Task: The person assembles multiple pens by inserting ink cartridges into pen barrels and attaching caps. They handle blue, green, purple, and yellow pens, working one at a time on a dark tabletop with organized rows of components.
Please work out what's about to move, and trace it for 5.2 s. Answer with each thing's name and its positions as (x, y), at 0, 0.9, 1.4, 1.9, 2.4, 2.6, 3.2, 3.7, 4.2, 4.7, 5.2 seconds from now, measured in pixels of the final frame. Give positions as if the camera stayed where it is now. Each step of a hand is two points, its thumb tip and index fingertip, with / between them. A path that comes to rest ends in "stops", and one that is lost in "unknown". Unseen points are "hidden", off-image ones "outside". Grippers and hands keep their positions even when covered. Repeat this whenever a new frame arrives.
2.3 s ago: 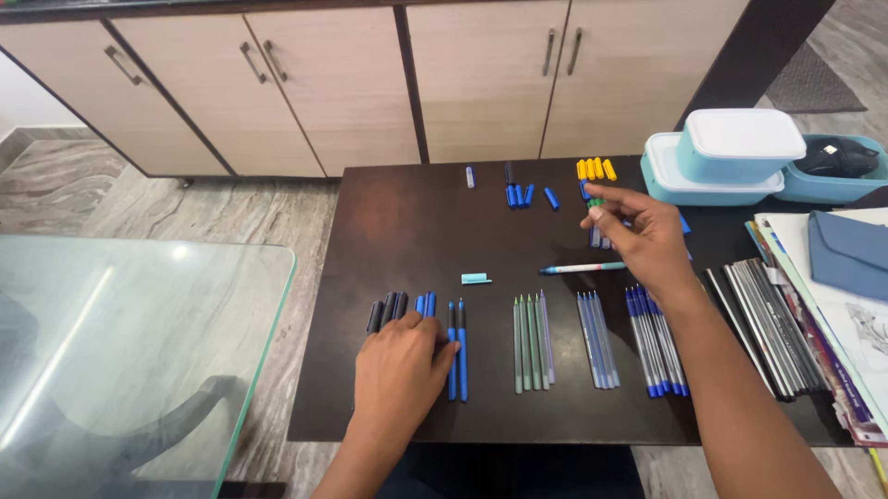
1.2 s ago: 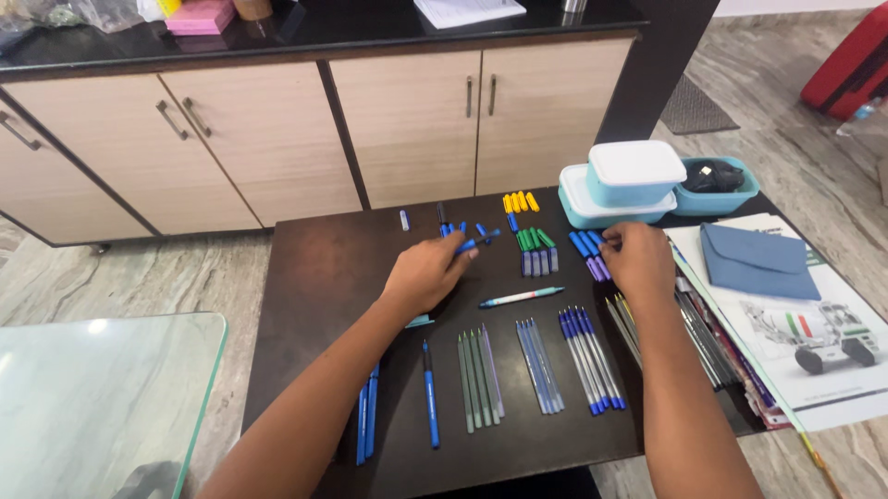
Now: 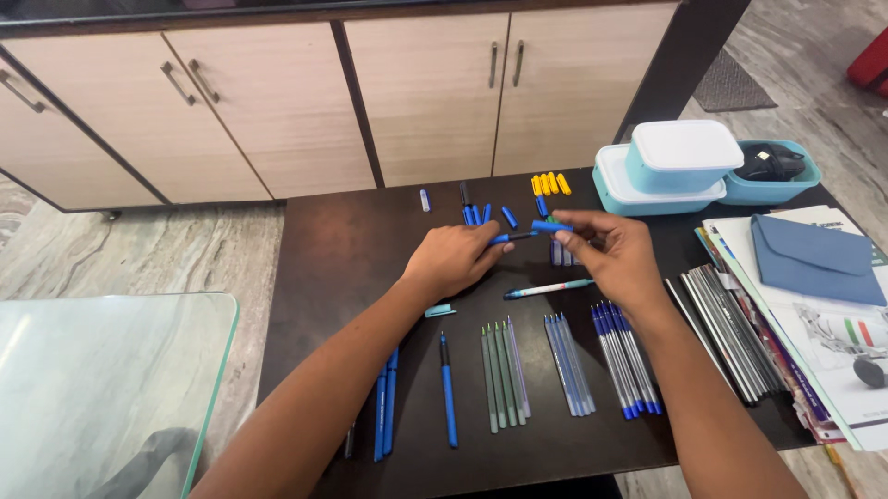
blue pen with black grip: (499, 240) (497, 237) (499, 238) (497, 237) (494, 235) (492, 235) (395, 331) (399, 379) (404, 425) stops
blue pen with black grip: (448, 388) (448, 388) (448, 388) (448, 388) (448, 388) (448, 388) (448, 388) (448, 388) (448, 388) (440, 387) (494, 299)
blue pen cap: (551, 226) (549, 226) (547, 230) (530, 230) (519, 230) (517, 229) (413, 303) (409, 325) (405, 345) (401, 365) hidden
blue pen cap: (627, 239) (627, 239) (627, 239) (627, 239) (627, 239) (627, 239) (627, 239) (627, 239) (627, 239) (625, 237) (604, 208)
left hand: (509, 248)/(487, 243) (506, 246)/(485, 242) (506, 246)/(485, 243) (505, 246)/(484, 245) (500, 243)/(482, 245) (500, 244)/(482, 243) (409, 331)/(388, 336) (418, 377)/(404, 363) (419, 391)/(407, 347) (452, 395)/(425, 398) (495, 290)/(502, 304)
right hand: (557, 239)/(554, 215) (569, 230)/(565, 210) (568, 232)/(564, 213) (554, 240)/(553, 222) (540, 254)/(536, 226) (539, 255)/(534, 224) (541, 259)/(533, 224) (637, 204)/(640, 188) (634, 237)/(643, 235) (630, 242)/(639, 241) (609, 219)/(618, 197)

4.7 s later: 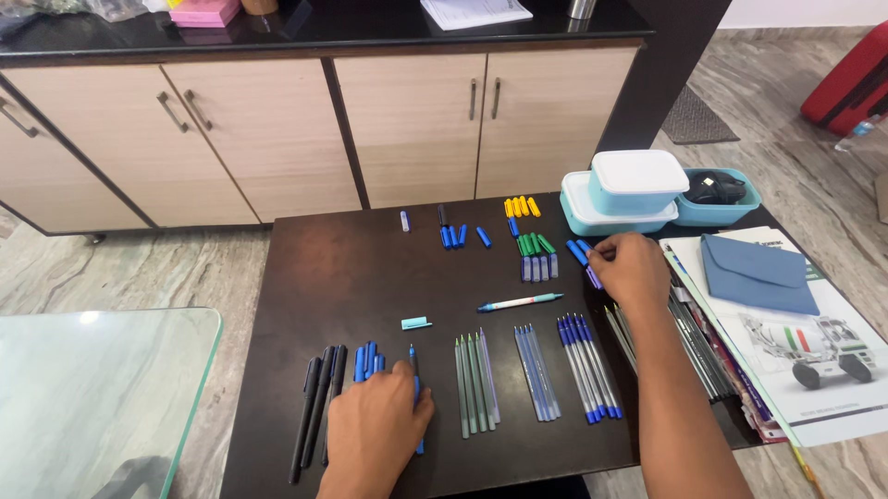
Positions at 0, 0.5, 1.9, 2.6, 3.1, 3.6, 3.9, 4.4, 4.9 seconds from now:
blue pen with black grip: (416, 388) (464, 303) (498, 244) (499, 248) (499, 248) (498, 248) (498, 247) (433, 276) (399, 389)
blue pen cap: (586, 249) (563, 222) (553, 227) (553, 222) (545, 225) (521, 237) (520, 237) (458, 252) (410, 360)
left hand: (426, 392)/(401, 395) (463, 292)/(469, 305) (500, 249)/(489, 255) (499, 249)/(488, 254) (500, 250)/(489, 256) (499, 252)/(488, 257) (497, 251)/(489, 256) (441, 274)/(427, 285) (405, 396)/(386, 407)
right hand: (590, 254)/(598, 253) (568, 232)/(575, 213) (554, 230)/(562, 211) (560, 221)/(568, 209) (554, 225)/(560, 211) (536, 238)/(535, 224) (534, 242)/(531, 225) (528, 247)/(521, 219) (529, 249)/(520, 229)

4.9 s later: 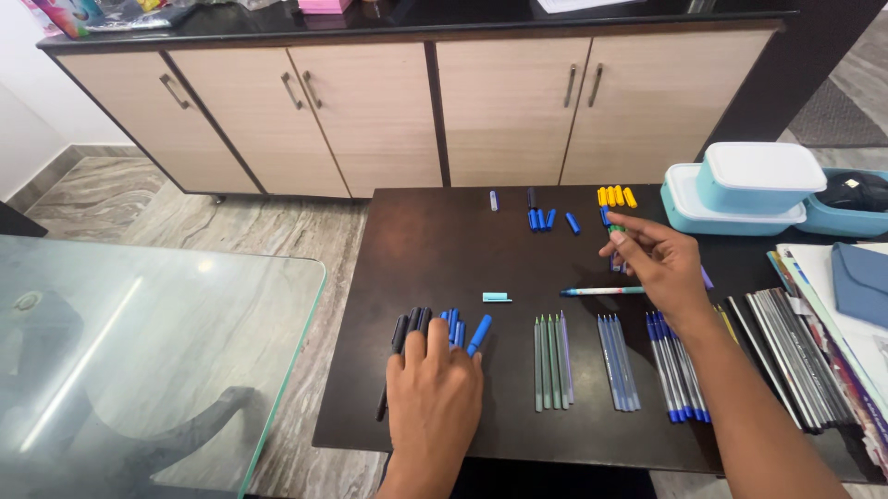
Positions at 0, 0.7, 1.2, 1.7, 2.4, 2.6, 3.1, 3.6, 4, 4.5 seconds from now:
blue pen with black grip: (469, 355) (459, 367) (458, 376) stops
blue pen cap: (480, 331) (463, 342) stops
translucent green pen: (537, 365) (537, 365) (537, 365) (537, 365) (505, 360) (511, 342) (533, 211) (546, 242) (535, 217) (530, 219)
green pen cap: (633, 236) (633, 236) (633, 236) (633, 236) (633, 236) (633, 236) (633, 236) (636, 231) (634, 230) (611, 209)
left hand: (475, 362)/(456, 369) (469, 366)/(442, 357) (497, 429)/(479, 401) (528, 358)/(501, 352) (514, 352)/(492, 349) (511, 349)/(494, 346) (534, 200)/(549, 212) (551, 250)/(535, 244) (532, 223)/(525, 235) (523, 218)/(521, 238)
right hand: (615, 236)/(608, 215) (618, 233)/(611, 215) (631, 231)/(621, 220) (707, 207)/(691, 210) (711, 202)/(694, 211) (682, 210)/(676, 213) (639, 247)/(641, 246) (636, 238)/(642, 240) (636, 235)/(640, 225) (612, 209)/(613, 198)

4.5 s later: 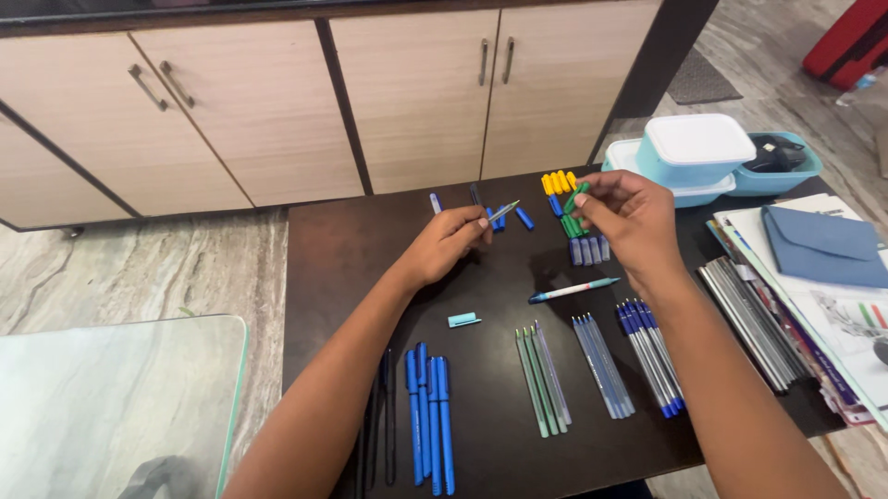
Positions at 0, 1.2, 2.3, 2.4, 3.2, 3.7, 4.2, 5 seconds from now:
translucent green pen: (490, 220) (499, 241) (510, 394) (510, 392) (499, 399) stops
translucent green pen: (531, 383) (531, 383) (531, 383) (531, 383) (520, 382) (510, 378) (515, 223) (501, 218)
green pen cap: (576, 198) (523, 231) (497, 350) (496, 346) stops
left hand: (484, 221)/(483, 244) (493, 239)/(491, 250) (474, 207)/(492, 233) (476, 209)/(493, 232) (474, 208)/(492, 231) (474, 209)/(491, 232) (491, 225)/(498, 237) (488, 216)/(494, 231)
right hand: (580, 200)/(579, 187) (541, 237)/(536, 225) (493, 338)/(491, 326) (494, 333)/(492, 321) (537, 407)/(514, 391) (526, 352)/(507, 344) (539, 224)/(541, 206) (593, 219)/(593, 206)

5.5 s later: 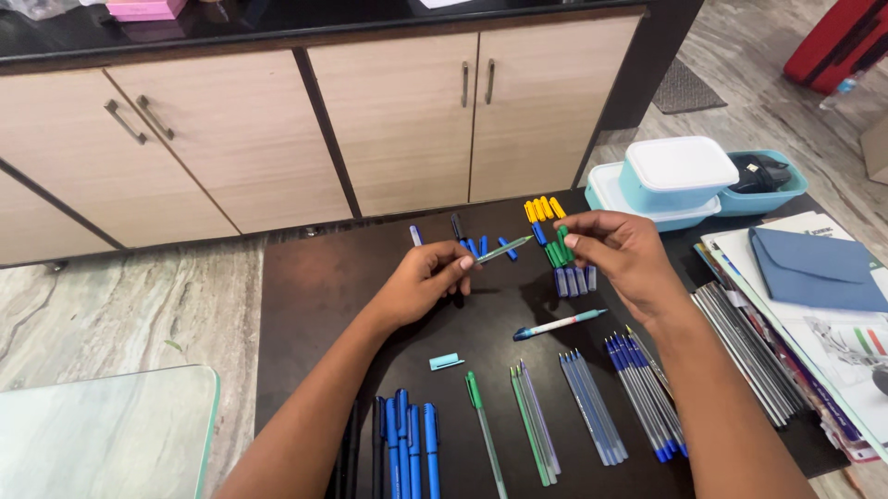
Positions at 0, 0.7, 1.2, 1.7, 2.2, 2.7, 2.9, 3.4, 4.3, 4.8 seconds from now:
translucent green pen: (483, 258) (484, 260) (485, 263) (503, 287) (511, 444) (517, 493) stops
translucent green pen: (529, 426) (529, 426) (529, 426) (529, 426) (529, 426) (529, 426) (529, 426) (528, 443) (507, 264) (513, 289)
green pen cap: (565, 241) (551, 234) (526, 249) (529, 253) (491, 378) (483, 400) stops
green pen cap: (559, 254) (559, 254) (559, 254) (559, 254) (559, 254) (559, 254) (559, 254) (559, 254) (556, 242) (555, 234)
left hand: (469, 258)/(476, 271) (470, 262)/(472, 272) (470, 264)/(473, 274) (486, 294)/(482, 292) (514, 419)/(494, 364) (529, 453)/(508, 441) (545, 442)/(518, 444) (543, 435)/(511, 422) (520, 263)/(498, 275) (526, 286)/(501, 287)
right hand: (567, 239)/(558, 226) (563, 241)/(561, 224) (544, 255)/(539, 240) (545, 253)/(538, 237) (549, 269)/(535, 252) (561, 256)/(548, 244) (570, 250)/(558, 239) (588, 247)/(587, 237) (579, 263)/(583, 251) (571, 244)/(570, 227)

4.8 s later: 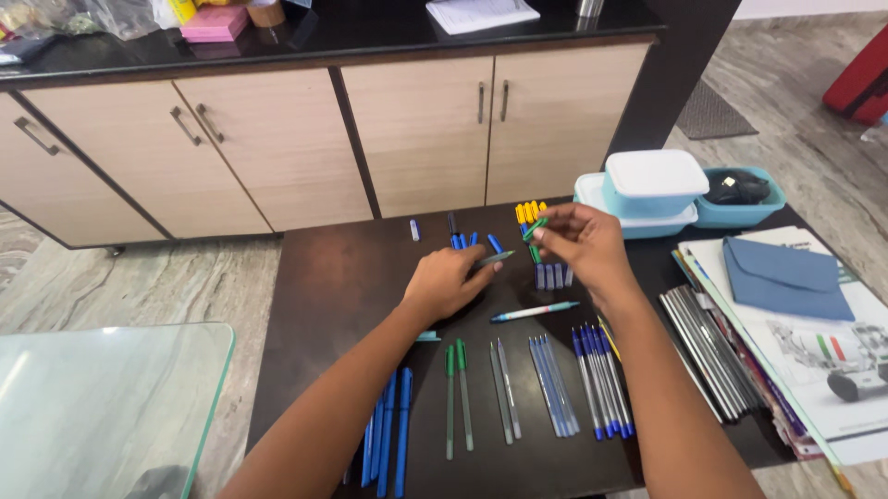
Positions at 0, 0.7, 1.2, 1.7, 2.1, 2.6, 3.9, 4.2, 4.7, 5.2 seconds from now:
translucent green pen: (481, 263) (486, 249) (480, 251) (480, 319) (453, 375) (475, 396) stops
translucent green pen: (501, 392) (501, 392) (501, 392) (501, 392) (501, 392) (501, 392) (504, 395) (505, 397) (541, 391) (473, 224)
green pen cap: (536, 227) (518, 236) (501, 245) (495, 281) (473, 342) hidden hidden hidden hidden (468, 345)
green pen cap: (536, 254) (536, 254) (536, 254) (536, 254) (536, 254) (536, 254) (536, 254) (536, 254) (551, 242) (522, 230)
left hand: (498, 265)/(479, 267) (498, 256)/(480, 264) (495, 257)/(482, 263) (438, 214)/(458, 246) (444, 213)/(457, 247) (496, 340)/(481, 328) (483, 381)/(492, 377) (487, 388)/(498, 378) (509, 380)/(508, 364) (479, 228)/(467, 203)
right hand: (540, 231)/(541, 216) (529, 241)/(527, 228) (514, 249)/(509, 237) (502, 265)/(496, 258) (471, 333)/(470, 326) (558, 234)/(563, 226) (553, 246)/(543, 242) (564, 242)/(547, 234) (558, 241)/(553, 235) (529, 237)/(525, 226)

